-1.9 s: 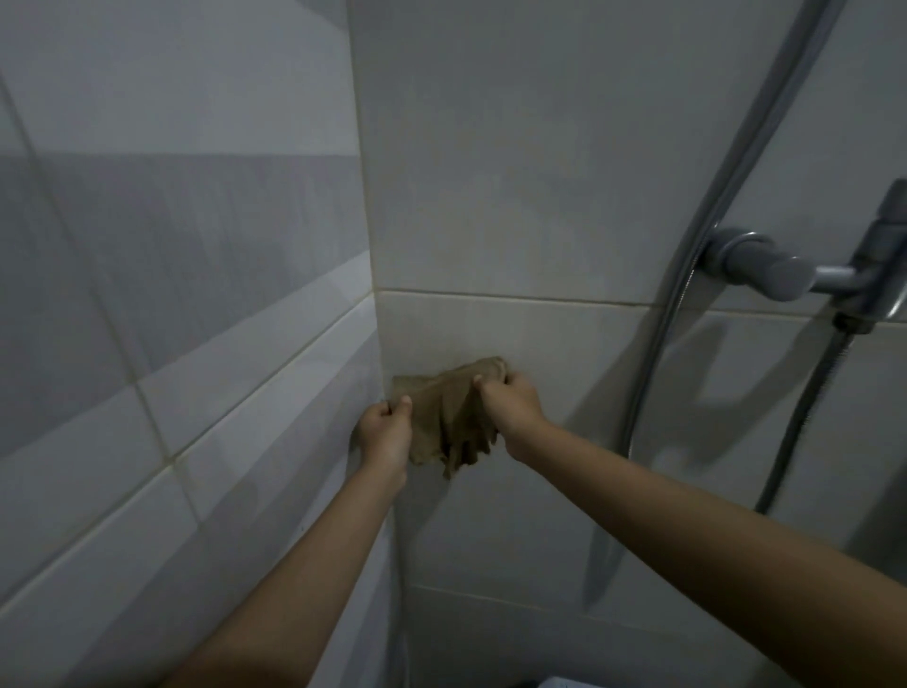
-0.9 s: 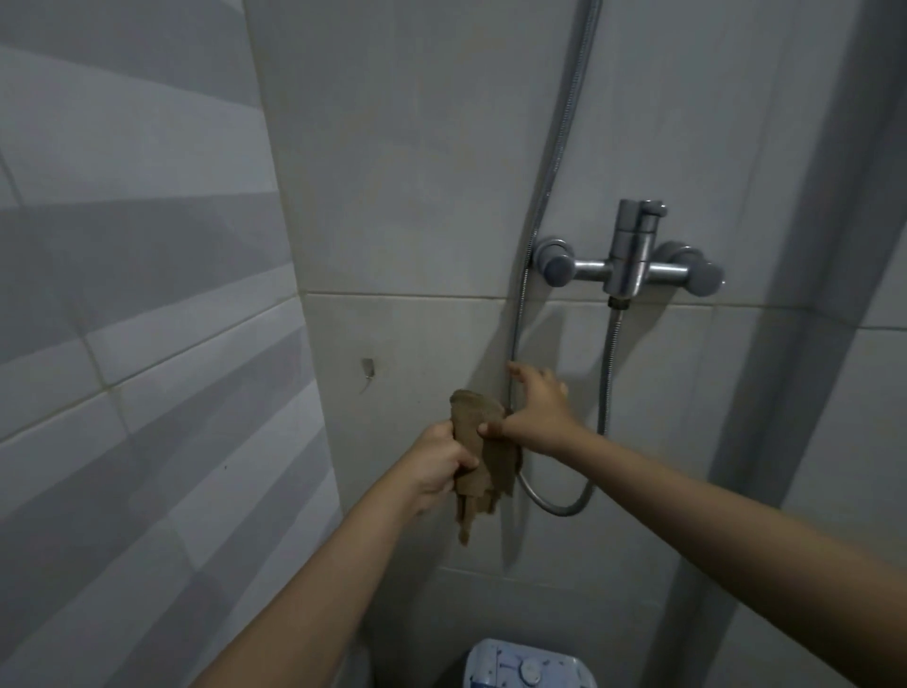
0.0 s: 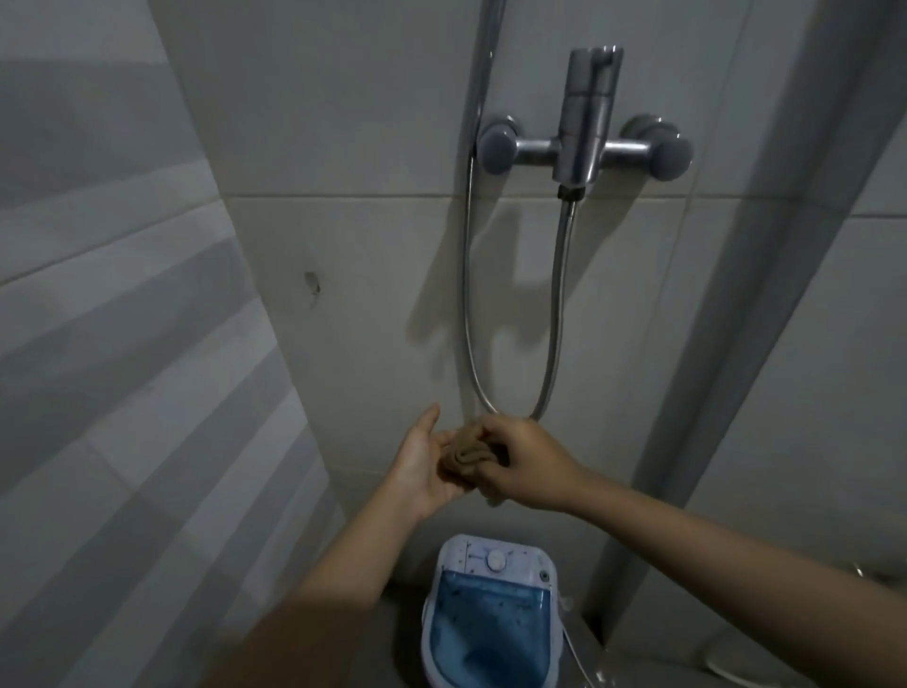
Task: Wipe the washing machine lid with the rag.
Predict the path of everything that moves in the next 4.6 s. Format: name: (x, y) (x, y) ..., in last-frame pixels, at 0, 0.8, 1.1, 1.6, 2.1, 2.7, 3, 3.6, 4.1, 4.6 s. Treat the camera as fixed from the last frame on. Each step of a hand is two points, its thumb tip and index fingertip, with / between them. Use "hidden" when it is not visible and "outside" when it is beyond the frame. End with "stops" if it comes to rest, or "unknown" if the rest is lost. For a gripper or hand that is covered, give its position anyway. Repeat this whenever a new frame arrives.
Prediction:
brown cloth rag: (471, 461) (471, 513) (477, 537) (467, 535) (456, 546) (434, 585) (427, 613) (429, 682) outside outside
left hand: (439, 406)/(486, 432) (466, 487)/(476, 492) (466, 517)/(466, 511) (447, 623)/(430, 550) outside/(433, 600) outside/(434, 596) outside/(441, 604) (439, 680)/(429, 594) outside/(434, 597) outside/(440, 600)
right hand: (470, 463)/(469, 451) (464, 512)/(467, 511) (474, 537)/(475, 531) (465, 546)/(470, 538) (467, 554)/(465, 548) (449, 596)/(435, 576) (441, 621)/(427, 604) outside/(421, 667) outside outside

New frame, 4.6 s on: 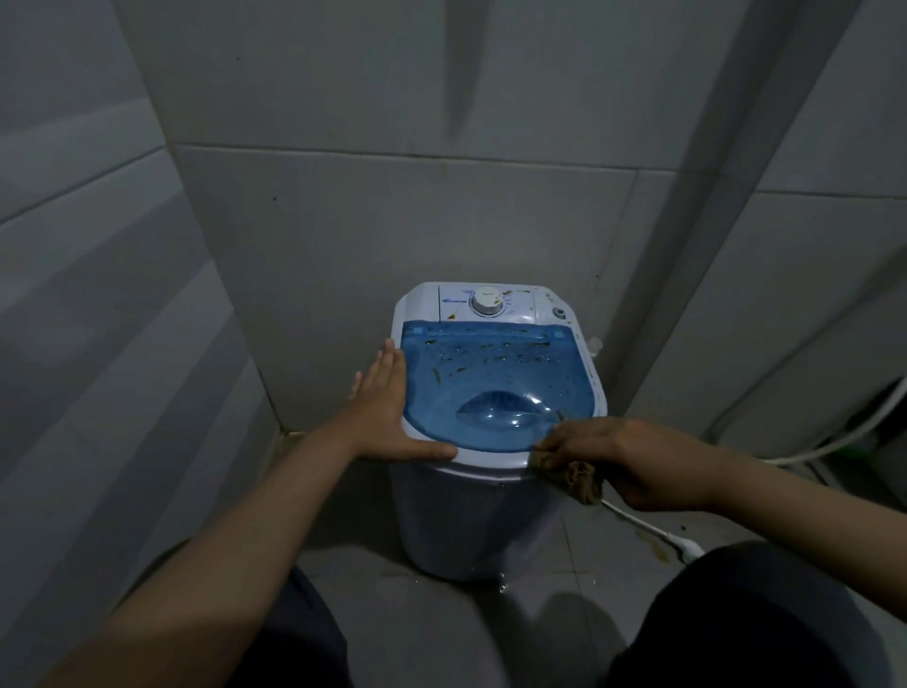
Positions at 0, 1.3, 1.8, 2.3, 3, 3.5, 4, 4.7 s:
brown cloth rag: (572, 477) (571, 329) (594, 380) (578, 425) (494, 350) (423, 297) (444, 315) (471, 311)
right hand: (592, 461)/(542, 458) (585, 345)/(560, 317) (610, 401)/(586, 368) (599, 446)/(576, 411) (496, 374)/(481, 361) (436, 301)/(431, 291) (467, 317)/(437, 303) (493, 316)/(477, 299)

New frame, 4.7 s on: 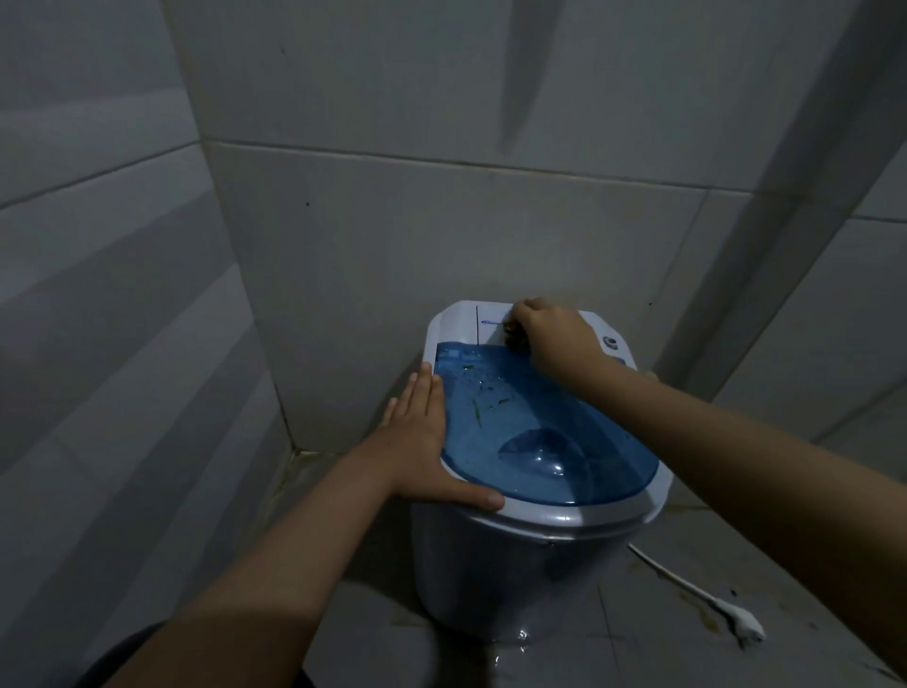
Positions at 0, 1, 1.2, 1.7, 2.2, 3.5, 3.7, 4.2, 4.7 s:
brown cloth rag: (514, 335) (560, 327) (563, 347) (501, 330) (459, 371) (518, 378) (539, 410) (578, 412) (581, 373)
right hand: (540, 341)/(522, 322) (559, 340)/(550, 312) (593, 361)/(551, 328) (526, 341)/(489, 315) (486, 368)/(455, 349) (540, 386)/(505, 355) (560, 416)/(516, 380) (611, 425)/(557, 402) (601, 384)/(566, 352)

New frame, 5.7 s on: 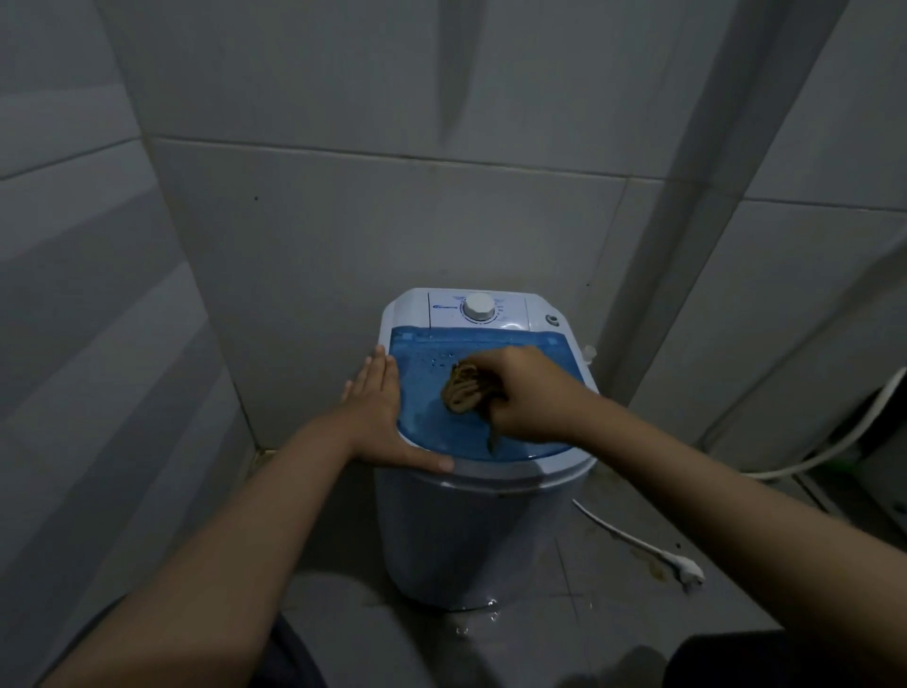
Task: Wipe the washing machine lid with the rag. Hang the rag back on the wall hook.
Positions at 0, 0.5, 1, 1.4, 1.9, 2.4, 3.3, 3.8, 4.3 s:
brown cloth rag: (471, 392) (478, 402) (500, 401) (482, 405) (468, 375) (500, 445) (534, 473) (577, 382) (537, 310)
left hand: (456, 468)/(393, 351) (452, 466)/(396, 351) (451, 466)/(394, 348) (456, 465)/(397, 351) (453, 466)/(397, 349) (443, 453)/(388, 339) (453, 466)/(398, 350) (463, 457)/(402, 341) (503, 296)/(506, 279)
right hand: (488, 407)/(473, 396) (504, 399)/(480, 401) (481, 398)/(492, 390) (506, 436)/(474, 401) (487, 384)/(454, 365) (503, 449)/(459, 433) (575, 476)/(508, 476) (595, 390)/(567, 369) (545, 297)/(549, 272)

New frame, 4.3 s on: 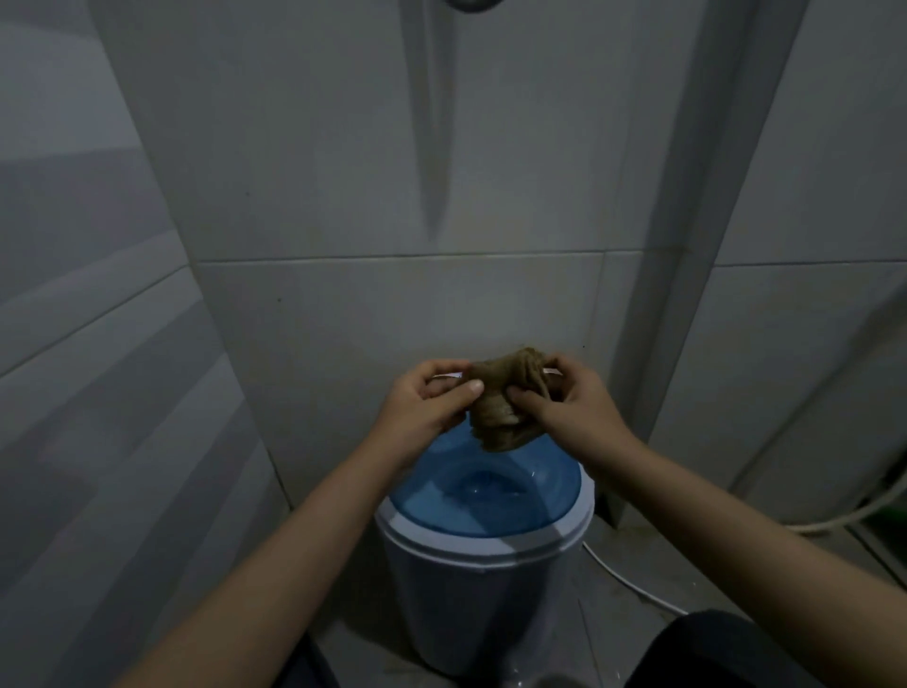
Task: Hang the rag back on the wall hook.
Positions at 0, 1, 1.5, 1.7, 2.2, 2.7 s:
brown cloth rag: (505, 399) (467, 339) (397, 115) outside outside outside
left hand: (474, 388)/(476, 372) (474, 311)/(477, 332) (349, 93)/(355, 98) outside outside outside
right hand: (508, 389)/(515, 362) (466, 316)/(454, 301) (441, 82)/(425, 69) outside outside outside

